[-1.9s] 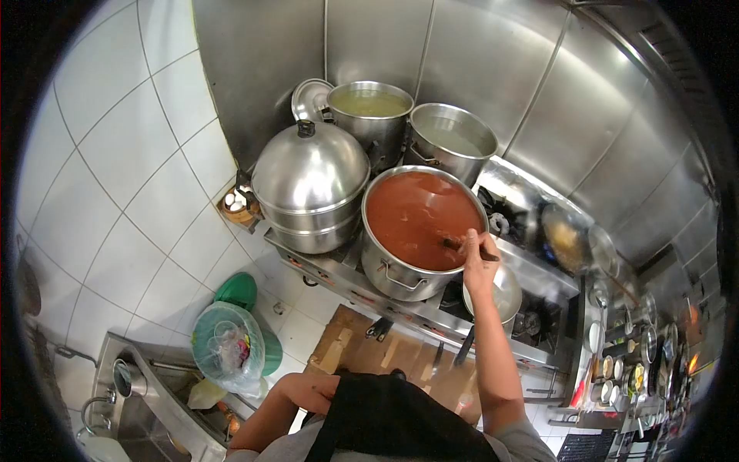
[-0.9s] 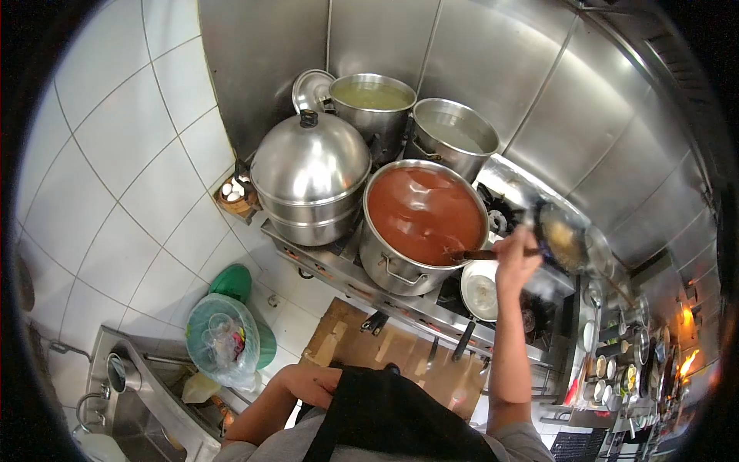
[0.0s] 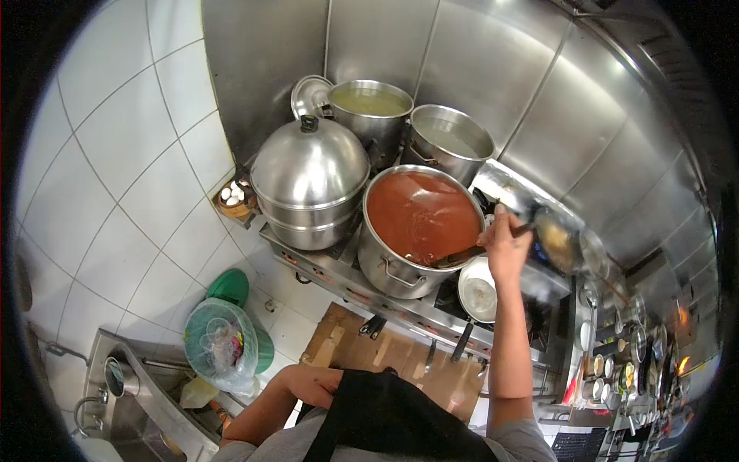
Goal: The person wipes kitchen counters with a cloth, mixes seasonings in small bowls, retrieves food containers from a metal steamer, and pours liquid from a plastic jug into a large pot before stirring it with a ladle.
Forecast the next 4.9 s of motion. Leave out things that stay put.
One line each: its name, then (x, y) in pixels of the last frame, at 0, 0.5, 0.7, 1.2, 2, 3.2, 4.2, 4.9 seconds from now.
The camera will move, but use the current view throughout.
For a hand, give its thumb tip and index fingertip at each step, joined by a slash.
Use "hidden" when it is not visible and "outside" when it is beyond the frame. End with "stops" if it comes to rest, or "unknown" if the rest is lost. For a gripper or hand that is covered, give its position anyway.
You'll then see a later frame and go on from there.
long dark wooden-handled ladle: (479, 248) (484, 223) (475, 199) (435, 186) (475, 226) (488, 233) (470, 230) (443, 219)
left hand: (344, 414)/(367, 412) (332, 414)/(353, 408) (322, 417)/(345, 411) (311, 411)/(331, 410) (311, 398)/(331, 401) (250, 347)/(283, 367) (451, 272)/(456, 241) (445, 230)/(445, 225)
right hand: (502, 206)/(492, 231) (520, 181)/(511, 201) (505, 160)/(496, 176) (453, 134)/(447, 156) (501, 188)/(493, 210) (520, 197)/(508, 217) (505, 209)/(497, 231) (472, 200)/(460, 216)

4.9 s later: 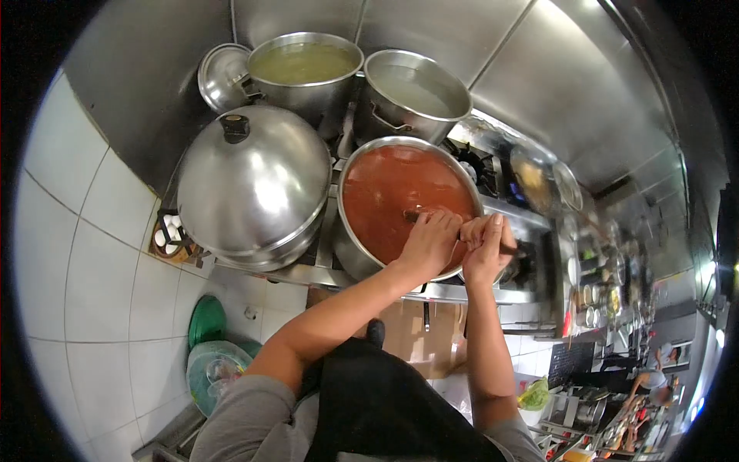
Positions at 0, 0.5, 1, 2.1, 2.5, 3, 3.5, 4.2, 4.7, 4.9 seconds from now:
long dark wooden-handled ladle: (460, 232) (475, 256) (489, 250) (491, 269) (470, 248) (454, 261) (472, 268) (455, 266) (498, 256) (499, 214)
left hand: (458, 239)/(457, 233) (471, 267)/(472, 256) (481, 258)/(486, 250) (484, 277)/(489, 269) (463, 252)/(466, 244) (445, 275)/(449, 264) (465, 268)/(468, 263) (444, 265)/(446, 263) (485, 263)/(496, 259) (493, 226)/(499, 220)
right hand: (501, 215)/(486, 235) (523, 212)/(512, 241) (530, 239)/(517, 255) (530, 247)/(520, 270) (499, 236)/(486, 251) (470, 239)/(469, 267) (499, 247)/(491, 268) (486, 238)/(482, 266) (542, 233)/(533, 253) (529, 184)/(522, 202)

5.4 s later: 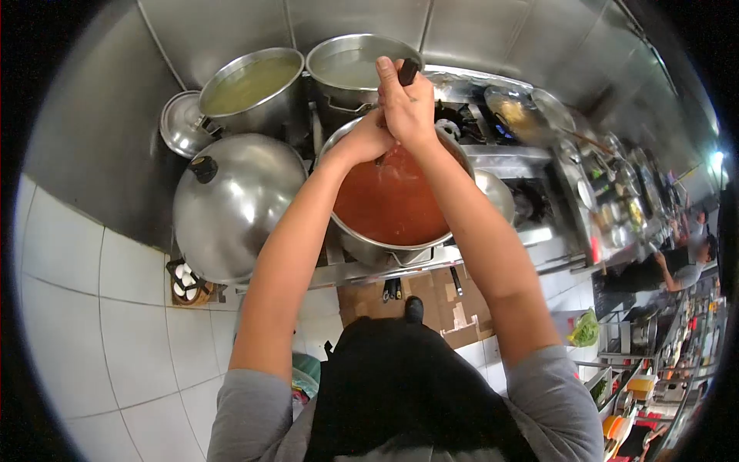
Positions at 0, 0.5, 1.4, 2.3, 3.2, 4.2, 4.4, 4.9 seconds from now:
long dark wooden-handled ladle: (393, 115) (415, 150) (450, 141) (477, 191) (363, 173) (441, 165) (450, 158) (500, 187)
left hand: (399, 130)/(402, 124) (419, 176)/(416, 180) (452, 151)/(455, 142) (480, 199)/(486, 185) (389, 197)/(385, 179) (466, 192)/(468, 168) (491, 188)/(481, 164) (552, 240)/(544, 229)
right hand: (382, 62)/(390, 91) (403, 83)/(408, 119) (463, 93)/(456, 115) (496, 131)/(496, 161) (415, 153)/(403, 159) (554, 421)/(559, 427) (545, 458)/outside outside

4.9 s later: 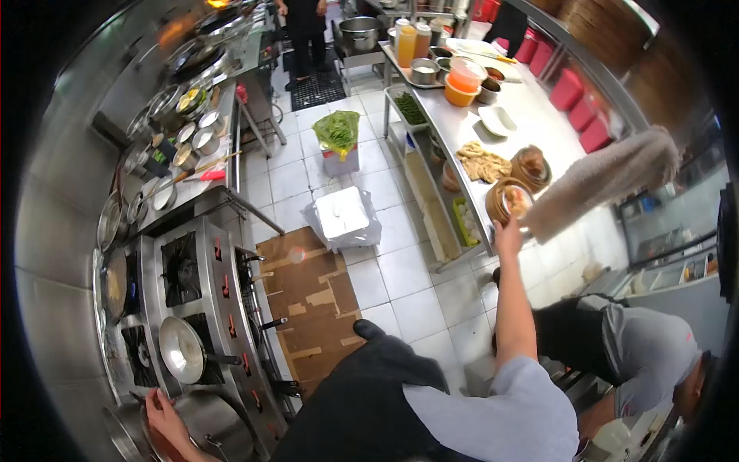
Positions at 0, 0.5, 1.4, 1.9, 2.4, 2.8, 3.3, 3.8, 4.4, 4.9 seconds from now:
bamboo basket with dish of yellow dim sum: (509, 201) (459, 196) outside outside outside outside stops
bamboo basket with chicken feet: (531, 167) (531, 167) (531, 167) (531, 167) (531, 167) (531, 167) (531, 167) (531, 167) (529, 165) (523, 183)
left hand: (156, 391)/(155, 389) (154, 449)/(156, 450) outside unknown
right hand: (497, 221)/(511, 216) (479, 221)/(478, 210) outside outside outside outside outside (425, 248)/(431, 238) (517, 181)/(536, 178) (516, 198)/(526, 194)

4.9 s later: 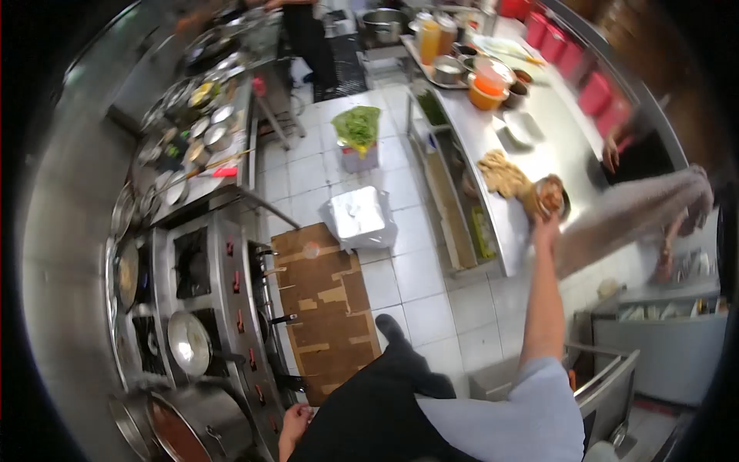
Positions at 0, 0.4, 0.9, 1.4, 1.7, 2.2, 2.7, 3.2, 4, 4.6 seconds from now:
bamboo basket with chicken feet: (546, 200) (480, 229) (236, 445) outside outside outside outside outside hidden hidden
left hand: (308, 408)/(306, 407) (207, 440)/(203, 432) outside outside outside outside outside outside outside outside
right hand: (537, 214)/(548, 211) (496, 258)/(500, 251) (278, 433)/(265, 426) outside outside outside outside outside outside (342, 398)/(346, 392)

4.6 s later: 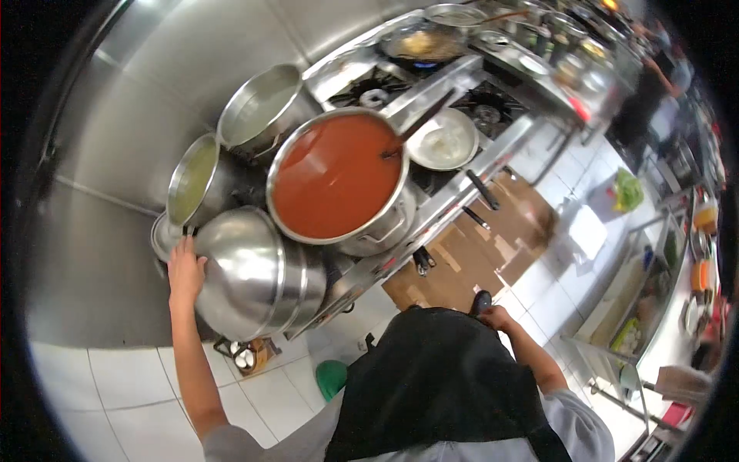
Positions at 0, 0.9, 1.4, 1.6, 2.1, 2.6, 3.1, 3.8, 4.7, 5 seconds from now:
left hand: (200, 256)/(193, 236) (454, 293)/(444, 291) (516, 274)/(507, 275) (499, 279)/(493, 275) (518, 268)/(514, 259) (539, 350)/(537, 340) (528, 332)/(526, 322) (493, 311)/(485, 306) outside outside
right hand: (480, 317)/(483, 317) (532, 321)/(532, 321) (526, 367)/(526, 360) (537, 340)/(536, 339) outside/(522, 460) outside (557, 426)/(556, 422) (540, 404)/(537, 404) outside (501, 457)/(497, 452)

